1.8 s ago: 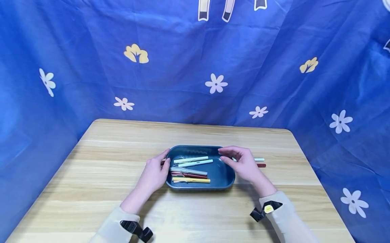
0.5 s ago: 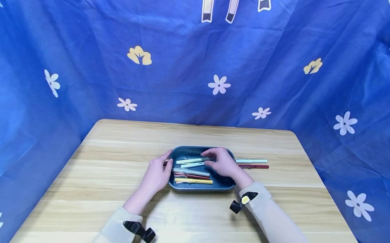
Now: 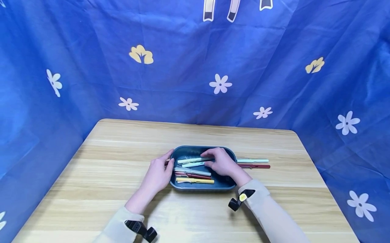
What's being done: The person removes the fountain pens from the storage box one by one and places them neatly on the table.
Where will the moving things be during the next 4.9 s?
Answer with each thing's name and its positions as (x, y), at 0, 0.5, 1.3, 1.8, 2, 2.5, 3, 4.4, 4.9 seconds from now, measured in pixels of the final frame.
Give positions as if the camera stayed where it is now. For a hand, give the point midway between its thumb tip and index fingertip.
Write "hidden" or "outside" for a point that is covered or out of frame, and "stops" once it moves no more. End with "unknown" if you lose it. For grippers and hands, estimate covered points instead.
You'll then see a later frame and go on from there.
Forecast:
pale green fountain pen: (194, 160) (194, 160) (195, 161) (195, 160) (195, 159) (195, 158) (198, 156) (219, 152) (230, 154)
right hand: (192, 160) (191, 161) (191, 164) (190, 160) (190, 160) (191, 158) (194, 156) (219, 153) (231, 155)

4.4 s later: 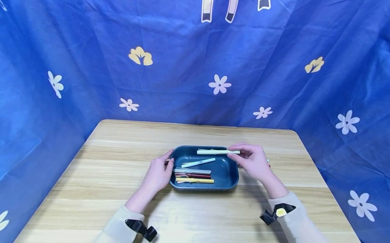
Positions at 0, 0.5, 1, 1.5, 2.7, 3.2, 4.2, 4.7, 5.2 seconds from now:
pale green fountain pen: (218, 152) (229, 154) (239, 156) (253, 159) (259, 170) (258, 173) stops
right hand: (218, 153) (231, 155) (241, 158) (255, 161) (259, 172) (258, 174) (255, 175) (254, 175) (258, 167)

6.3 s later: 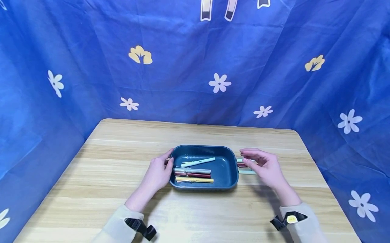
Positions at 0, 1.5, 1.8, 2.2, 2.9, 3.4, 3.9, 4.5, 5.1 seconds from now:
right hand: (233, 157) (203, 152) (201, 154) (198, 155) (193, 160) (192, 161) (192, 162) (189, 159) (190, 164)

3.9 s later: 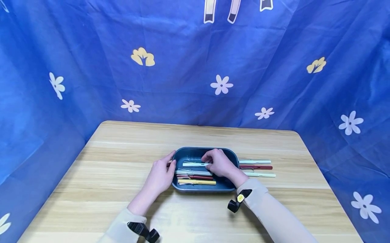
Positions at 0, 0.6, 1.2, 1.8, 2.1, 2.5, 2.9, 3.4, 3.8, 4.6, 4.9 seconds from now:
mint green fountain pen: (200, 165) (197, 167) (198, 166) (197, 162) (197, 161) (197, 160) (198, 160) (206, 159) (214, 158) (229, 159) (234, 160)
right hand: (194, 164) (191, 161) (193, 166) (191, 163) (191, 162) (191, 161) (192, 161) (200, 160) (210, 160) (226, 162) (232, 164)

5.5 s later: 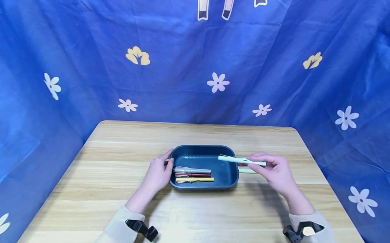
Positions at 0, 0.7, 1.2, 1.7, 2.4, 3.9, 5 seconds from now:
mint green fountain pen: (242, 161) (259, 164) (263, 165) (266, 169) (260, 176) (259, 178) (259, 179)
right hand: (240, 164) (258, 169) (261, 170) (263, 173) (255, 178) (254, 179) (245, 174)

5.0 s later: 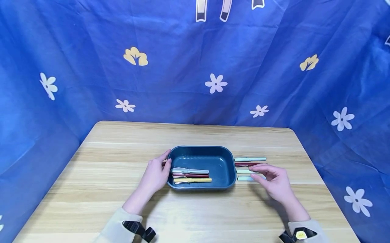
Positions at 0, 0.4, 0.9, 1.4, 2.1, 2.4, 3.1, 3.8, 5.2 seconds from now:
lilac fountain pen: (189, 169) (189, 169) (189, 169) (189, 169) (189, 169) (189, 169) (189, 169) (191, 168) (194, 161)
right hand: (243, 174) (234, 172) (222, 166) (208, 162) (197, 160) (192, 160) (186, 168) (186, 171) (189, 160)

